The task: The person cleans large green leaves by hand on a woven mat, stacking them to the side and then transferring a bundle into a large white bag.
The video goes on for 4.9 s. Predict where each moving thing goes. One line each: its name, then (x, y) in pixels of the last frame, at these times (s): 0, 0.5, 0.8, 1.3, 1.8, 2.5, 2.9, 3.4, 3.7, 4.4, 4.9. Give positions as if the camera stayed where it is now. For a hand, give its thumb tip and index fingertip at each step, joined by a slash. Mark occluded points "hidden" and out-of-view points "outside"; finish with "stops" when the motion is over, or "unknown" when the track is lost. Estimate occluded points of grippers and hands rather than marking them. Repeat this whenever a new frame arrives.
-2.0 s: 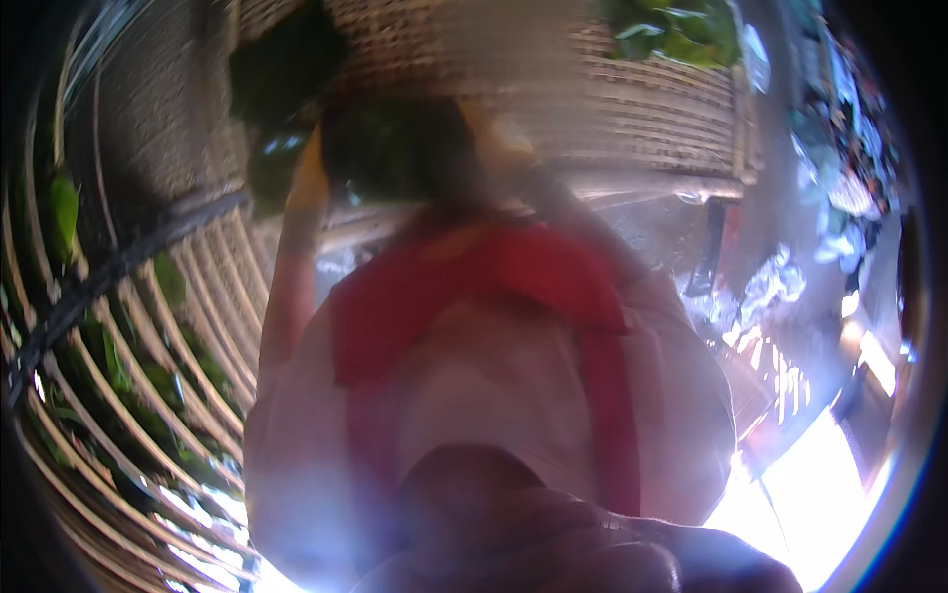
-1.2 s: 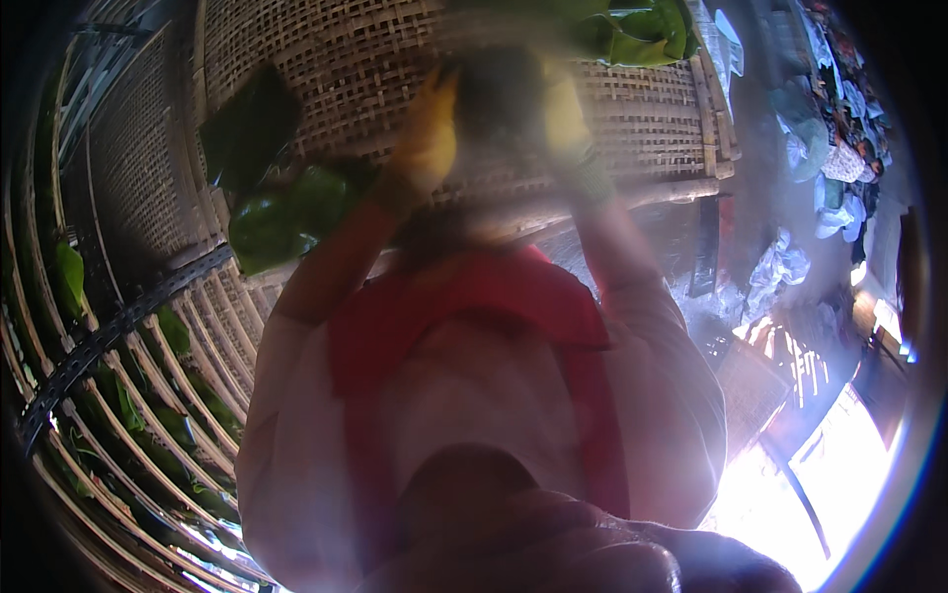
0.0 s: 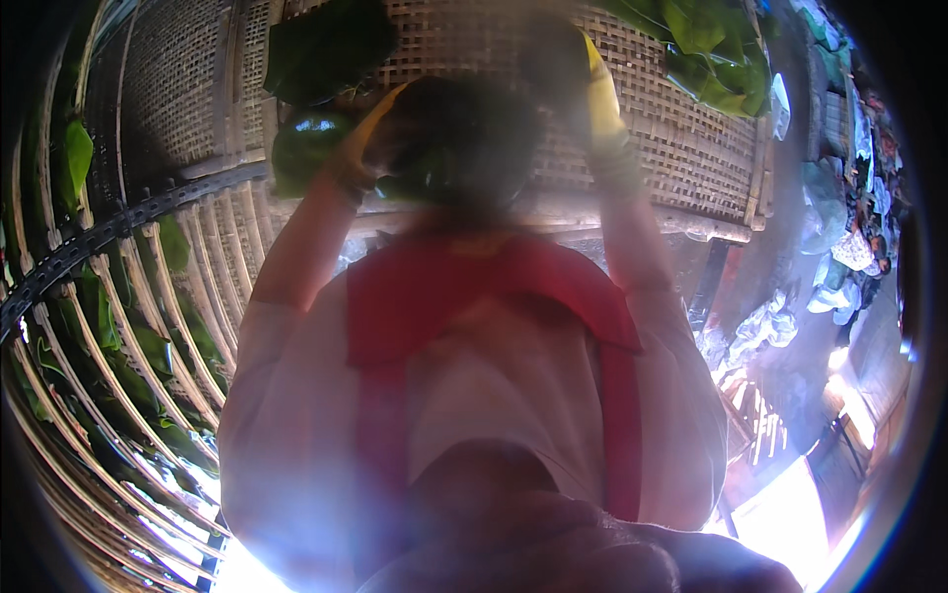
glossy green leaf: (452, 130) (431, 93) (414, 47) (449, 50) (469, 40) (452, 44) stops
glossy green leaf: hidden hidden hidden hidden (628, 61) (609, 60) (575, 101) (588, 130) (555, 150) (534, 152) (534, 152)
broad green leaf: hidden hidden hidden hidden hidden hidden hidden hidden hidden (631, 47) (641, 100)
left hand: (428, 124)/(450, 95) (348, 105)/(359, 62) (318, 69)/(340, 42) (388, 28)/(403, 20) (471, 77)/(479, 51) (583, 45)/(604, 48) (519, 64)/(541, 69) (487, 80)/(497, 60) (511, 148)/(521, 114) (492, 146)/(480, 100) (559, 98)/(571, 73)
right hand: (537, 76)/(534, 28) (504, 101)/(534, 32) (598, 40)/(587, 10) (500, 37)/(491, 20) (653, 75)/(676, 54) (630, 67)/(622, 58) (598, 138)/(637, 97) (629, 119)/(602, 98) (600, 141)/(577, 108) (643, 76)/(641, 48) (650, 83)/(646, 66)

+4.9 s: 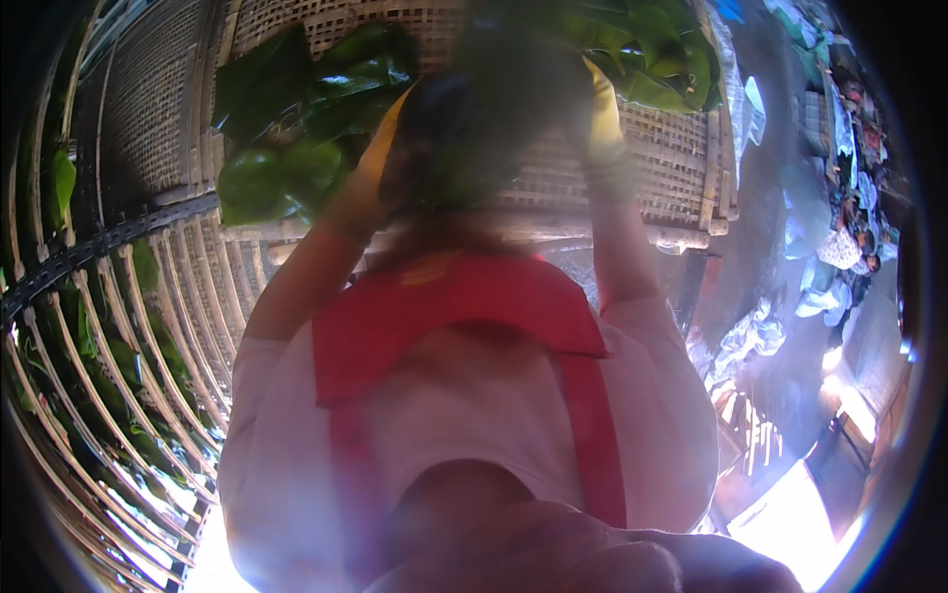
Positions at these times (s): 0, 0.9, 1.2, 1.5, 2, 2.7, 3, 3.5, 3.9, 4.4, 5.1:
broad green leaf: (496, 96) (268, 70) (262, 20) outside (287, 2) stops
rounded green leaf: hidden hidden hidden hidden hidden (648, 54) (599, 40) (497, 123) (480, 74) (450, 68) (450, 68)
glossy dark green leaf: hidden hidden hidden hidden hidden hidden hidden hidden hidden (602, 38) (504, 128)
left hand: (434, 111)/(457, 85) (257, 114)/(260, 74) (196, 58)/(211, 36) (237, 0)/outside (227, 29)/(236, 14) (463, 48)/(483, 46) (524, 81)/(547, 66) (447, 109)/(456, 79) (456, 91)/(460, 60) (442, 99)/(432, 57) (428, 94)/(481, 84)
right hand: (552, 83)/(545, 65) (393, 72)/(359, 54) outside outside (522, 2)/outside (676, 64)/(679, 56) (603, 80)/(610, 58) (551, 114)/(548, 92) (530, 80)/(524, 54) (607, 45)/(608, 25) (540, 120)/(525, 92)

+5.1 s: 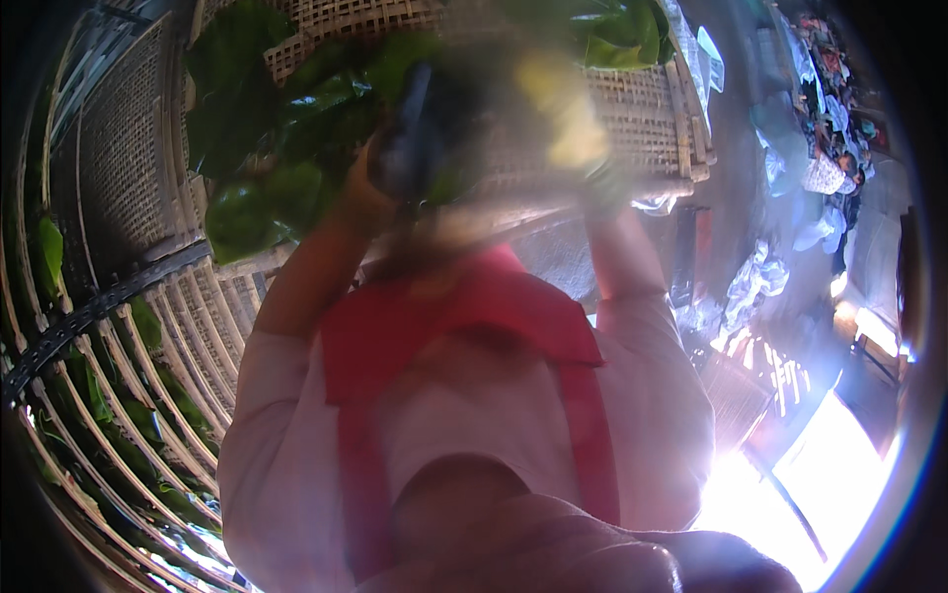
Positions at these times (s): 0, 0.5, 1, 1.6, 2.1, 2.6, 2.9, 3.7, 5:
glossy dark green leaf: (474, 111) (465, 147) (551, 145) (536, 159) stops
bunch of green leaves: hidden hidden hidden hidden hidden (587, 50) (624, 45) (685, 53) (683, 70)
pile of green leaves: (610, 30) (610, 30) (610, 30) (610, 30) (610, 30) hidden hidden hidden (678, 52)
left hand: (396, 94)/(444, 77) (398, 143)/(422, 123) (501, 145)/(497, 118) (475, 174)/(461, 127) (525, 146)/(519, 112) (518, 53)/(520, 49) (538, 58)/(555, 56) (554, 2)/outside (543, 77)/(568, 41)
right hand: (506, 96)/(487, 73) (514, 117)/(502, 80) (598, 126)/(577, 120) (598, 122)/(593, 78) (649, 30)/(643, 8) (613, 65)/(607, 48) (621, 75)/(619, 59) (711, 35)/(705, 0) (730, 23)/outside

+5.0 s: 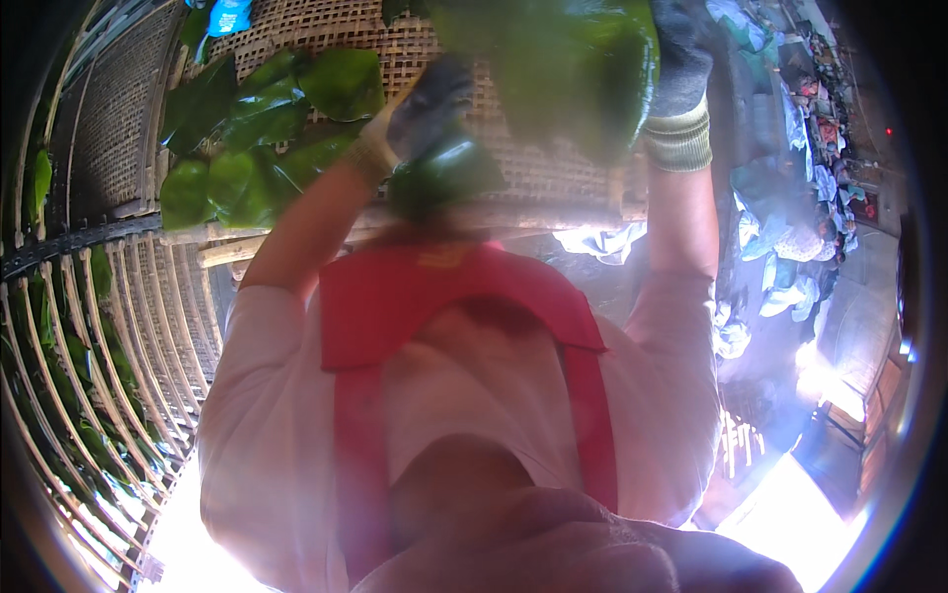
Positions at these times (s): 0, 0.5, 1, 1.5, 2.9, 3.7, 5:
bunch of green leaves: (541, 67) (455, 63) (308, 59) (272, 25) (298, 29) stops
pile of green leaves: (600, 74) (567, 68) (511, 22) stops
shiny green leaf: hidden hidden hidden hidden hidden (542, 44) (531, 140)
left hand: (418, 88)/(467, 58) (409, 95)/(421, 68) (236, 75)/(251, 56) outside (242, 54)/(247, 44) (488, 71)/(503, 62) (479, 128)/(493, 102)
right hand: (623, 21)/outside (615, 52)/(621, 10) (405, 6)/(387, 0) (344, 33)/(339, 21) (380, 37)/(378, 18) outside (543, 128)/(540, 115)

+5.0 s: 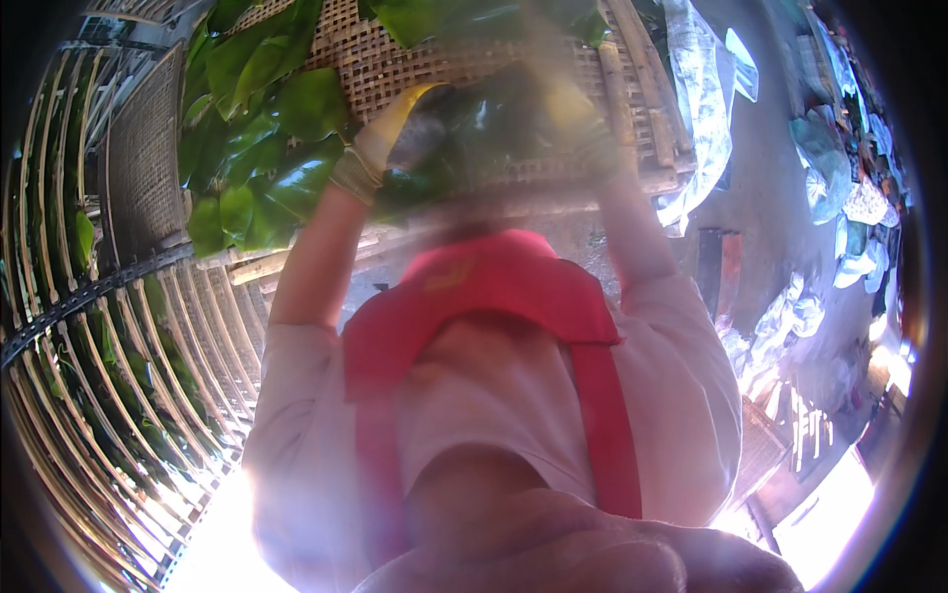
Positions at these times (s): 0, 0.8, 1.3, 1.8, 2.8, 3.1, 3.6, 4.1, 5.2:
shiny green leaf: (489, 119) (467, 153) (496, 151) (549, 171) (550, 145) stops
large green leaf: hidden hidden hidden hidden (440, 18) (454, 116) (444, 137) (420, 89) (400, 76)
left hand: (438, 118)/(449, 86) (452, 169)/(458, 131) (445, 164)/(458, 137) (484, 173)/(488, 144) (403, 90)/(449, 53) (410, 111)/(427, 84) (356, 156)/(384, 132) (367, 97)/(374, 87) (401, 117)/(406, 97)
right hand: (514, 101)/(509, 86) (498, 180)/(487, 149) (542, 135)/(523, 107) (591, 97)/(592, 57) (485, 67)/(466, 47) (462, 162)/(478, 114) (498, 127)/(492, 117) (488, 50)/(484, 36) (443, 111)/(443, 68)

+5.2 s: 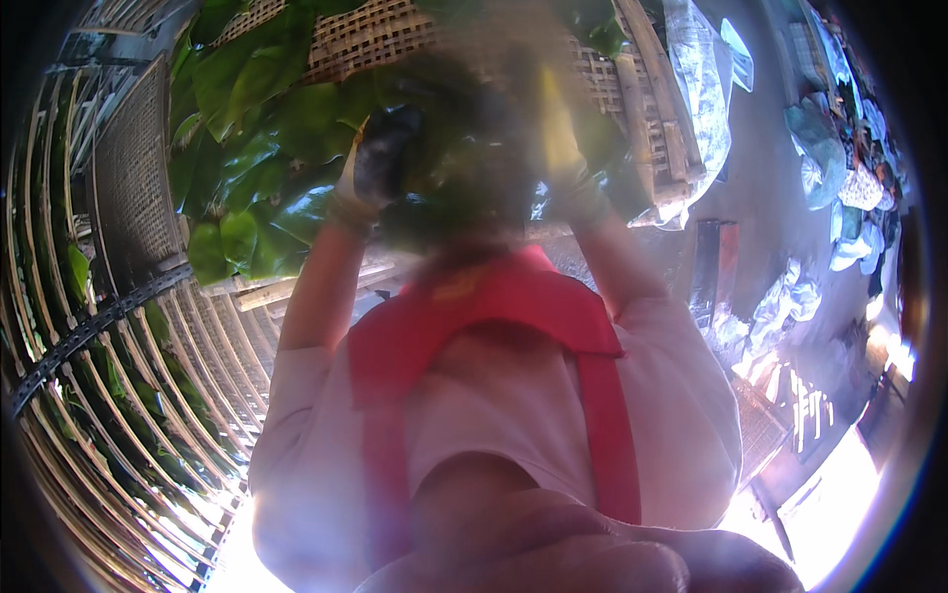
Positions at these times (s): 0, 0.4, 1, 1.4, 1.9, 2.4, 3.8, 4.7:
large green leaf: (467, 156) (466, 164) (438, 177) (424, 192) (426, 180) (431, 172) (524, 97) (522, 106)
left hand: (418, 139)/(423, 116) (425, 135)/(427, 110) (401, 157)/(407, 131) (391, 170)/(401, 148) (399, 164)/(398, 139) (364, 158)/(365, 134) (433, 75)/(455, 57) (459, 138)/(451, 107)
right hand: (470, 138)/(466, 89) (547, 71)/(538, 68) (448, 147)/(446, 112) (425, 183)/(421, 163) (461, 129)/(429, 123) (470, 148)/(458, 116) (585, 59)/(570, 40) (455, 8)/outside

